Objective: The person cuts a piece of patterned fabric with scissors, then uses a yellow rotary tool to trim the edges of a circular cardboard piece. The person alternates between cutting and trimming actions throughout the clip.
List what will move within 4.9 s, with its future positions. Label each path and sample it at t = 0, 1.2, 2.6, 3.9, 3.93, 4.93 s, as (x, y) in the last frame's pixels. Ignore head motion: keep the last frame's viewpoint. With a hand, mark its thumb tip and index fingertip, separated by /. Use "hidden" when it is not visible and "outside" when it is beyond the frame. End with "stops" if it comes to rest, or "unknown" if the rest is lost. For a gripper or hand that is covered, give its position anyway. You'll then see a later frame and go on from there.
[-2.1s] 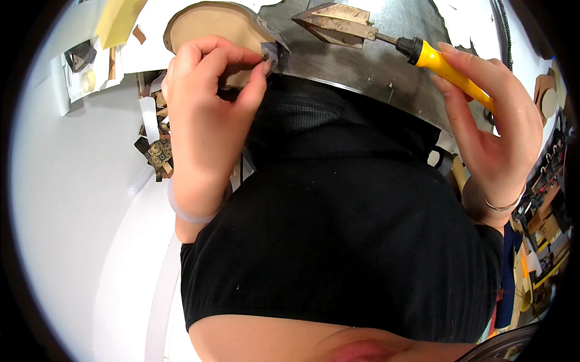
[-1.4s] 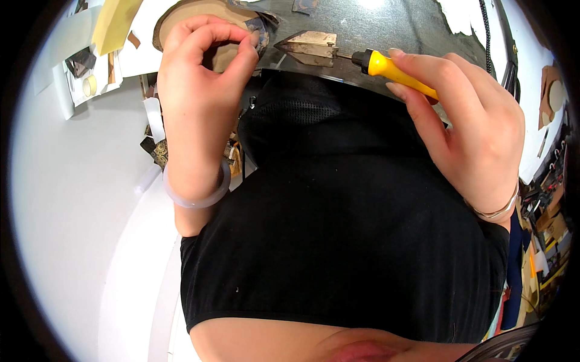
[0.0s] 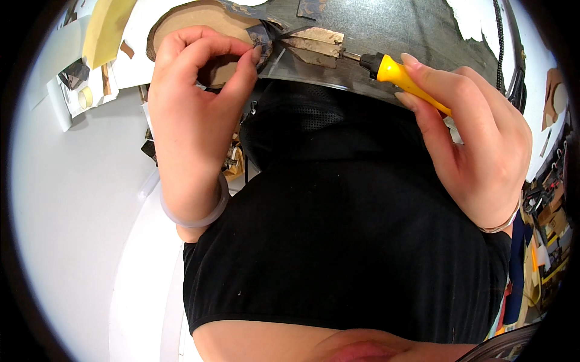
yellow-handled mini iron: (373, 64) (367, 69) (357, 69) (344, 66) (348, 66) (351, 85)
left hand: (251, 60)/(238, 49) (249, 59)/(239, 52) (254, 78)/(239, 68) (260, 79)/(249, 67) (260, 78)/(249, 66) (246, 63)/(239, 59)
right hand: (429, 102)/(422, 73) (422, 103)/(415, 74) (417, 106)/(402, 74) (414, 108)/(392, 73) (415, 107)/(393, 72) (412, 123)/(394, 89)

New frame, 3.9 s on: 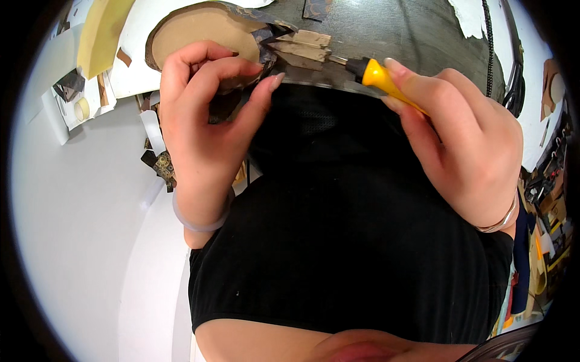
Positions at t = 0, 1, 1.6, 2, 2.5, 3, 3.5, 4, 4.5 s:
yellow-handled mini iron: (357, 68) (360, 87) (350, 79) (362, 80) (353, 72) (368, 103) (360, 98) (355, 93) (344, 82)
left hand: (266, 82)/(255, 70) (251, 67)/(243, 63) (222, 67)/(217, 62) (222, 68)/(222, 62) (254, 95)/(235, 80) (251, 95)/(238, 85) (240, 79)/(228, 77) (242, 82)/(230, 77) (244, 89)/(232, 80)
right hand: (424, 107)/(404, 73) (421, 123)/(405, 90) (416, 121)/(393, 85) (420, 121)/(400, 87) (411, 114)/(390, 78) (425, 137)/(407, 108) (416, 134)/(398, 105) (413, 129)/(390, 99) (411, 123)/(382, 88)

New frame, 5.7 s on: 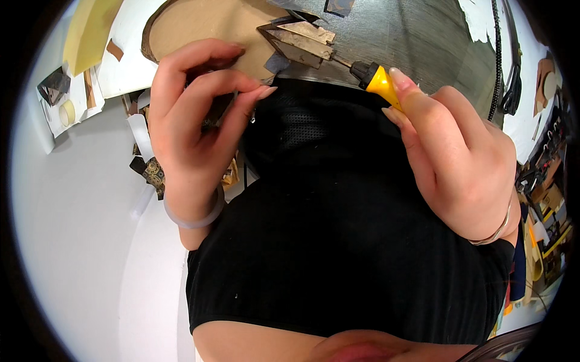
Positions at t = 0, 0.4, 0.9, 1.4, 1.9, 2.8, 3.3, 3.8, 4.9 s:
yellow-handled mini iron: (362, 73) (363, 70) (465, 58) (409, 94) (401, 85) (403, 20) (437, 71) (402, 90) (381, 79)
round cardboard piece with patterned fabric edging: (217, 38) (215, 35) (221, 52) (223, 32) (229, 41) (233, 46) (244, 42) (249, 48) (246, 51)
left hand: (254, 89)/(244, 82) (261, 109)/(199, 51) (211, 100)/(210, 65) (198, 76)/(202, 38) (213, 91)/(211, 50) (236, 94)/(214, 56) (262, 84)/(238, 53) (266, 85)/(269, 82) (269, 96)/(268, 94)
right hand: (423, 123)/(401, 84) (420, 118)/(412, 82) (493, 112)/(504, 94) (458, 131)/(464, 114) (455, 123)/(453, 94) (468, 71)/(460, 39) (475, 107)/(476, 86) (453, 116)/(442, 94) (447, 110)/(423, 83)

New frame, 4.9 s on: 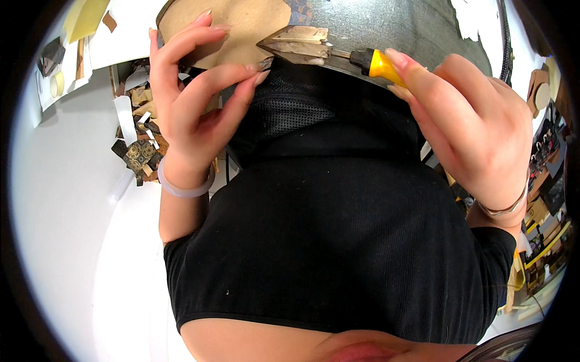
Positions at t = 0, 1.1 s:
yellow-handled mini iron: (361, 60) (380, 37)
left hand: (249, 75)/(247, 71) (250, 67)/(221, 56)
right hand: (429, 96)/(403, 63) (430, 84)/(417, 44)

